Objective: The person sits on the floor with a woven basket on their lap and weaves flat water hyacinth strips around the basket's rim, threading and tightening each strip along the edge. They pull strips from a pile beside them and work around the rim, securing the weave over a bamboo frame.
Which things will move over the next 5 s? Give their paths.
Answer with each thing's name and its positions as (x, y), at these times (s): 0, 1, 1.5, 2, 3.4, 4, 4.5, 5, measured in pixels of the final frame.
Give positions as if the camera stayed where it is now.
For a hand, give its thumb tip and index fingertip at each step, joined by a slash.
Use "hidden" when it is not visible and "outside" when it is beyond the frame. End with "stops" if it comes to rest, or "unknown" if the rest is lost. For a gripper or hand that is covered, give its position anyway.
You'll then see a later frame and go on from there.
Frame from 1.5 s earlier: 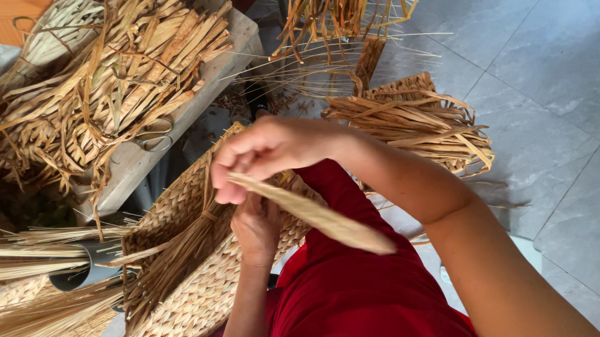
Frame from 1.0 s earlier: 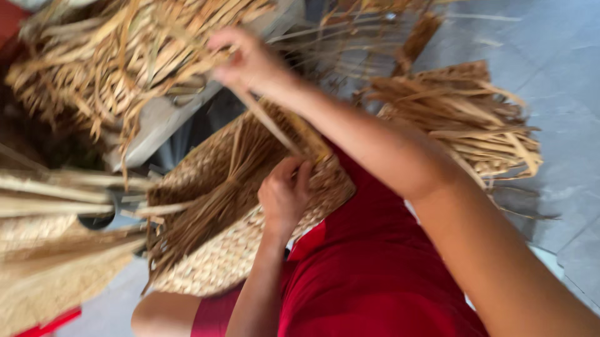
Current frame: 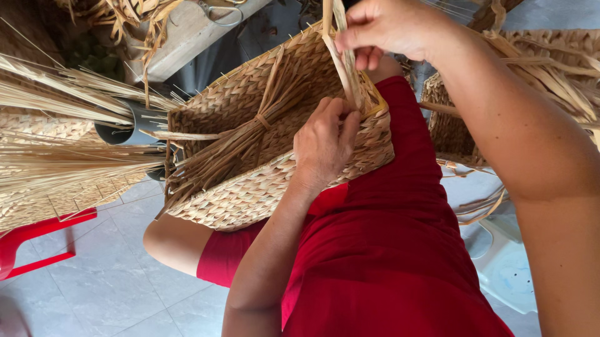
flat water hyacinth strip: (337, 51) (341, 62) (337, 67) (388, 133) (476, 108) (354, 47) (369, 47) (364, 59)
left hand: (357, 115)/(350, 118) (360, 135)/(349, 118) (357, 118)/(350, 117) (355, 116)/(347, 118) (369, 129)/(365, 115) (368, 111)/(370, 111) (366, 110)/(363, 110) (382, 124)/(371, 113)
right hand: (340, 38)/(339, 47) (346, 64)/(343, 64) (384, 78)/(381, 64) (437, 141)/(434, 140) (448, 106)/(433, 111) unknown

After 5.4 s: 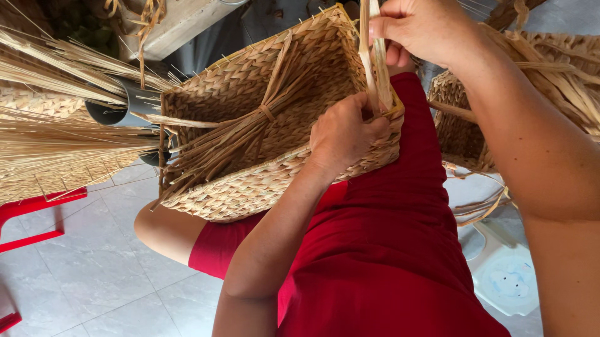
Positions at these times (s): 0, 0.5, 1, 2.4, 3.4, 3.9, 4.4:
flat water hyacinth strip: (371, 54) (369, 62) (358, 65) (391, 120) (468, 162) (385, 37) (403, 38)
left hand: (385, 123)/(380, 108) (386, 125)/(367, 106) (384, 130)/(374, 109) (372, 110)/(366, 113) (373, 121)/(378, 109) (386, 111)/(379, 109) (384, 104)/(374, 104)
right hand: (372, 23)/(369, 36) (370, 30)/(367, 39) (356, 53)/(356, 59) (425, 148)/(433, 150) (496, 162)/(476, 160) unknown

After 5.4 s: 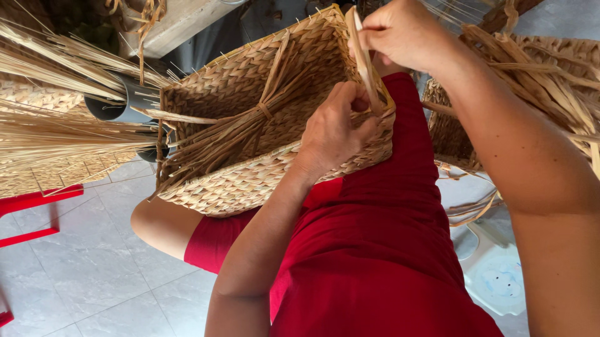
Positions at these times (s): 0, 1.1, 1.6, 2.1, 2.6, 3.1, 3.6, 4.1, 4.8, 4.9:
flat water hyacinth strip: (362, 58) (361, 63) (359, 60) (361, 58) (360, 55) (359, 51) (359, 61) (347, 57) (361, 63) (359, 65)
left hand: (379, 121)/(367, 103) (376, 104)/(369, 114) (371, 102)/(368, 113) (375, 104)/(369, 109) (375, 103)/(367, 108) (375, 105)/(366, 102) (379, 107)/(368, 104) (378, 107)/(367, 103) (378, 124)/(368, 111) (377, 125)/(364, 112)
right hand: (354, 38)/(353, 48) (404, 74)/(402, 74) (378, 118)/(389, 115) (387, 128)/(391, 129) (394, 121)/(389, 116) (379, 82)/(378, 65) (368, 75)/(369, 52) (365, 74)/(362, 65) (368, 78)/(368, 68) (369, 81)/(368, 74)

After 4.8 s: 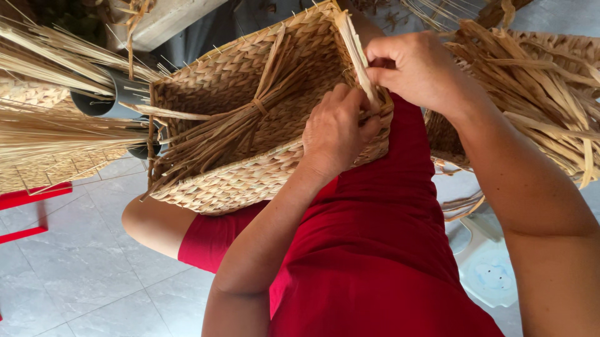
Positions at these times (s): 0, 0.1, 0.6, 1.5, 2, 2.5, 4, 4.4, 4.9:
flat water hyacinth strip: (357, 58) (356, 60) (365, 70) (357, 56) (359, 70) (360, 74) (478, 98) (490, 84) (460, 48)
left hand: (374, 121)/(364, 108) (374, 122)/(361, 109) (373, 121)/(356, 108) (373, 113)/(364, 106) (372, 105)/(366, 107) (370, 105)/(361, 113) (379, 101)/(369, 100) (378, 113)/(380, 104) (383, 110)/(381, 103)
right hand: (365, 73)/(365, 64) (366, 77)/(365, 69) (377, 92)/(364, 86) (376, 102)/(341, 81) (403, 81)/(403, 68) (379, 117)/(387, 115) (520, 95)/(500, 101) (560, 78)/(533, 84) outside/(519, 7)

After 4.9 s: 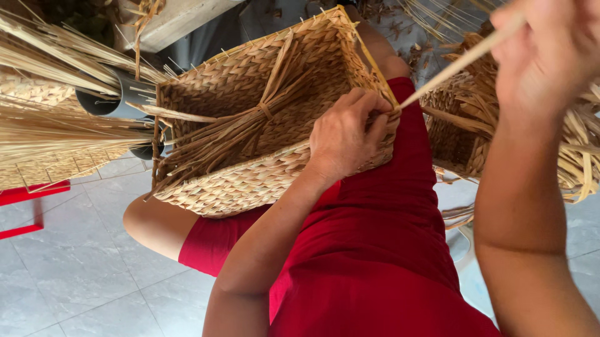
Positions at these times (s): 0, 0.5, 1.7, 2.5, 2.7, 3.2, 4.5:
flat water hyacinth strip: (464, 60) (433, 45) (377, 73) (366, 82) (369, 92) (382, 103) (483, 100)
left hand: (386, 118)/(384, 111) (388, 125)/(378, 120) (380, 133)/(374, 107) (388, 109)/(377, 111) (385, 106)/(377, 111) (386, 108)/(375, 104) (382, 129)/(370, 118)
right hand: outside/(523, 23) outside (357, 72)/(359, 75) (395, 118)/(400, 115) (384, 124)/(394, 120) (386, 123)/(395, 124) (547, 94)/(525, 109)

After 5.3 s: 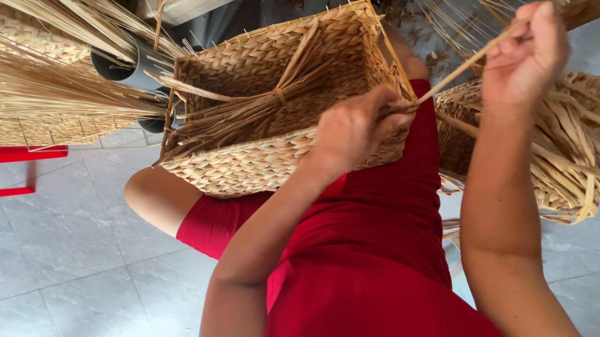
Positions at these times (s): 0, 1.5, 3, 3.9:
rectangular woven basket: (289, 105) (285, 105) (310, 120) (302, 124)
flat water hyacinth strip: (473, 59) (420, 78) (311, 212) (283, 109)
left hand: (403, 120)/(386, 100) (383, 114)/(375, 107) (238, 176)/(246, 174) (262, 192)/(252, 185)
right hand: (554, 4)/(531, 21) (438, 41)/(422, 49) (431, 175)/(426, 166) (311, 64)/(304, 54)

